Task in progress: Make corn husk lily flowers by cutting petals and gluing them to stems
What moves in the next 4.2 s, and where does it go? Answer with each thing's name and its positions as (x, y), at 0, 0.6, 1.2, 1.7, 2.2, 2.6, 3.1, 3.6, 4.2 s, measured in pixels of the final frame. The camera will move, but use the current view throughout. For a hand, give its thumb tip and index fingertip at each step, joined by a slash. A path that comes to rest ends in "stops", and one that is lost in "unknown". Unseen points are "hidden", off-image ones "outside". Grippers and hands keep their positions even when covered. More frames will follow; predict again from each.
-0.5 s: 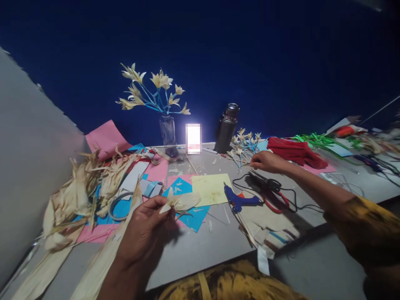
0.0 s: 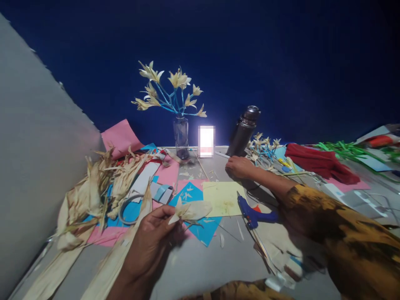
small corn husk flower: (180, 213) (188, 211) (219, 231) (235, 261) (242, 262) (228, 247) (235, 242) (236, 245) (226, 252)
black-handled scissors: (288, 195) (288, 195) (288, 195) (288, 195) (288, 195) (288, 195) (291, 194) (267, 250) (235, 272)
left hand: (179, 221)/(174, 214) (188, 217)/(182, 213) (220, 233)/(216, 237) (229, 262)/(228, 268) (236, 264)/(234, 269) (222, 249)/(220, 254) (226, 246)/(228, 252) (228, 250)/(231, 256) (216, 254)/(220, 262)
right hand: (228, 170)/(229, 170) (230, 169)/(230, 169) (221, 210)/(225, 213) (230, 258)/(232, 255) (237, 253)/(239, 259) (298, 215)/(298, 218) (294, 198)/(295, 198) (275, 263)/(264, 253) outside/(237, 296)

